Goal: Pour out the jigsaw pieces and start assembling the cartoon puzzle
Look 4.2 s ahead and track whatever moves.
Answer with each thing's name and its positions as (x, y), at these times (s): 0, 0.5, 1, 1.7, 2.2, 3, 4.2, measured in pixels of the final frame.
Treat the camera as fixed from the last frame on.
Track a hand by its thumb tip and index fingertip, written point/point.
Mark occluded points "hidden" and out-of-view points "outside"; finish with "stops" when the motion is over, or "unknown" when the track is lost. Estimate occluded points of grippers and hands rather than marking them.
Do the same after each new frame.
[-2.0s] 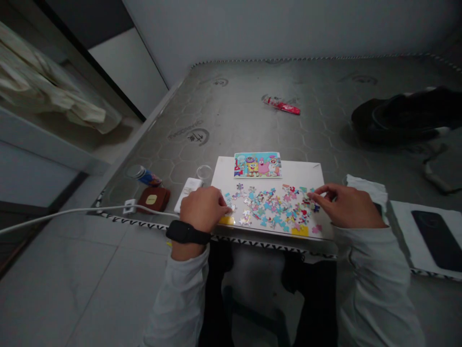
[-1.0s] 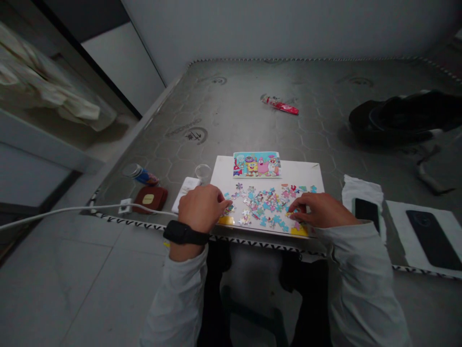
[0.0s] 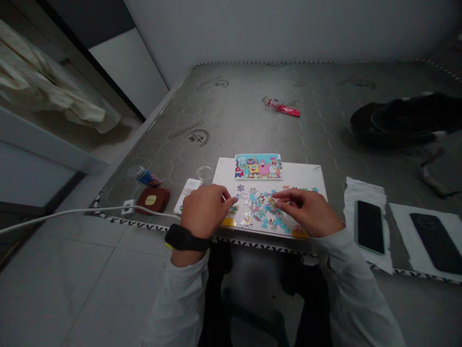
small yellow and white jigsaw piece: (274, 200) (256, 205) (244, 202) (245, 205) (250, 206) (248, 215) (248, 216)
left hand: (236, 199)/(227, 203) (252, 201)/(250, 203) (243, 198)/(239, 200) (244, 202)/(241, 205) (250, 200)/(247, 206) (246, 215)/(239, 212) (245, 217)/(238, 213)
right hand: (276, 203)/(272, 199) (255, 207)/(263, 205) (259, 209)/(258, 209) (263, 206)/(264, 206) (255, 206)/(255, 209) (257, 211)/(260, 217) (254, 216)/(252, 212)

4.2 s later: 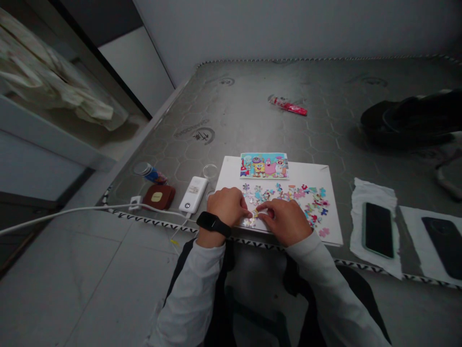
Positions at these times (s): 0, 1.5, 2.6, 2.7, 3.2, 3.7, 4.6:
left hand: (250, 215)/(243, 211) (250, 216)/(242, 211) (243, 210)/(240, 211) (244, 211)/(240, 212) (245, 211)/(241, 211) (244, 210)/(239, 209) (241, 219)/(237, 215)
right hand: (260, 215)/(257, 211) (261, 212)/(259, 208) (250, 224)/(252, 221) (250, 224)/(252, 221) (251, 221)/(254, 219) (251, 220)/(254, 220) (263, 213)/(261, 213)

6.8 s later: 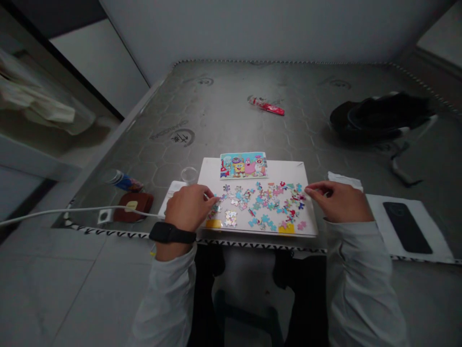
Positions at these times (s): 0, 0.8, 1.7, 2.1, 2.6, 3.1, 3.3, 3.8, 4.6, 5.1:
small section of joined jigsaw pieces: (231, 219) (231, 219) (231, 219) (231, 219) (231, 219) (231, 218) (232, 219) (234, 218) (245, 217) (246, 219)
light blue jigsaw piece: (253, 223) (253, 223) (253, 223) (253, 223) (253, 223) (253, 223) (253, 223) (255, 215) (264, 215) (264, 215)
left hand: (217, 199)/(211, 202) (222, 198)/(214, 202) (222, 197)/(215, 201) (223, 197)/(216, 201) (220, 212)/(216, 209) (224, 222)/(225, 212) (226, 224)/(227, 212) (233, 223)/(233, 212) (246, 221)/(242, 211) (229, 210)/(227, 204)
right hand: (306, 190)/(308, 191) (275, 192)/(271, 187) (293, 189)/(287, 184) (305, 191)/(303, 187) (290, 196)/(290, 195) (265, 225)/(262, 213) (268, 226)/(266, 215) (254, 224)/(250, 214) (271, 210)/(270, 207) (281, 204)/(280, 203)

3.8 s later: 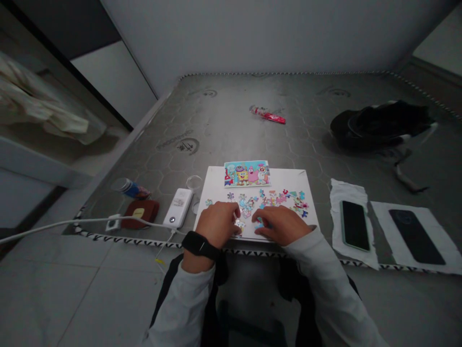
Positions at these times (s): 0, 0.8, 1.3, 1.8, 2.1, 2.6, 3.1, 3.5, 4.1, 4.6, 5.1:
small section of joined jigsaw pieces: (239, 226) (249, 225) stops
pink and yellow jigsaw piece: hidden hidden hidden hidden hidden (296, 223) (293, 225) (278, 214) (264, 206) (263, 206) (257, 220)
left hand: (237, 231)/(238, 220) (250, 228)/(246, 219) (233, 218)/(231, 211) (244, 232)/(246, 219) (248, 232)/(250, 220) (247, 230)/(250, 220) (246, 231)/(248, 220) (248, 219)/(248, 211) (262, 210)/(259, 208) (259, 213)/(259, 206) (252, 230)/(249, 220)
right hand: (258, 232)/(254, 222) (275, 218)/(274, 215) (285, 211)/(283, 211) (288, 209)/(285, 208) (294, 208)/(293, 208) (294, 226)/(292, 219) (288, 234)/(289, 231) (276, 213)/(281, 216) (265, 204)/(268, 207) (263, 208)/(265, 210) (258, 220)/(263, 225)

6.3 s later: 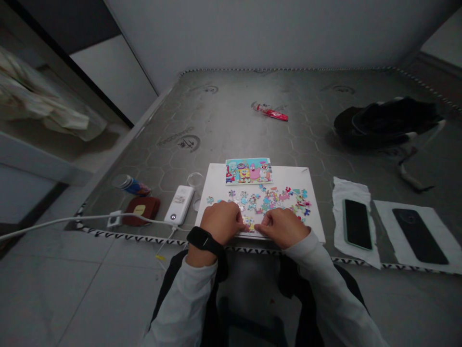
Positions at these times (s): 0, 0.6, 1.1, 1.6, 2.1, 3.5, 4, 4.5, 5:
left hand: (247, 227)/(238, 226) (245, 226)/(238, 227) (244, 224)/(236, 226) (226, 205)/(219, 209) (216, 208)/(213, 208) (247, 232)/(249, 216) (249, 230)/(252, 218) (252, 231)/(255, 219) (250, 218)/(250, 212)
right hand: (259, 225)/(265, 231) (262, 226)/(262, 228) (265, 223)/(265, 225) (289, 207)/(290, 209) (288, 205)/(288, 207) (281, 206)/(281, 208) (296, 203)/(297, 204) (286, 203)/(287, 204) (277, 198)/(277, 195)

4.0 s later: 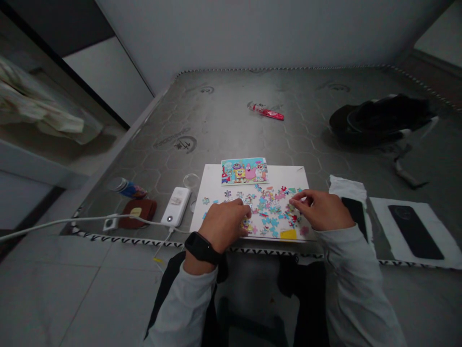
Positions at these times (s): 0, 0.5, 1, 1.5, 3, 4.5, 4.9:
pink jigsaw piece: hidden (279, 201) (273, 196) (271, 198) (257, 208) (255, 221) (257, 220)
left hand: (245, 231)/(247, 219) (248, 231)/(251, 219) (245, 218)/(245, 212) (246, 215)/(245, 211) (255, 205)/(255, 207) (250, 230)/(243, 227) (250, 230)/(242, 228)
right hand: (292, 202)/(293, 203) (281, 202)/(282, 203) (272, 197)/(273, 194) (270, 199)/(272, 198) (254, 215)/(258, 210) (258, 221)/(256, 219) (260, 216)/(258, 216)

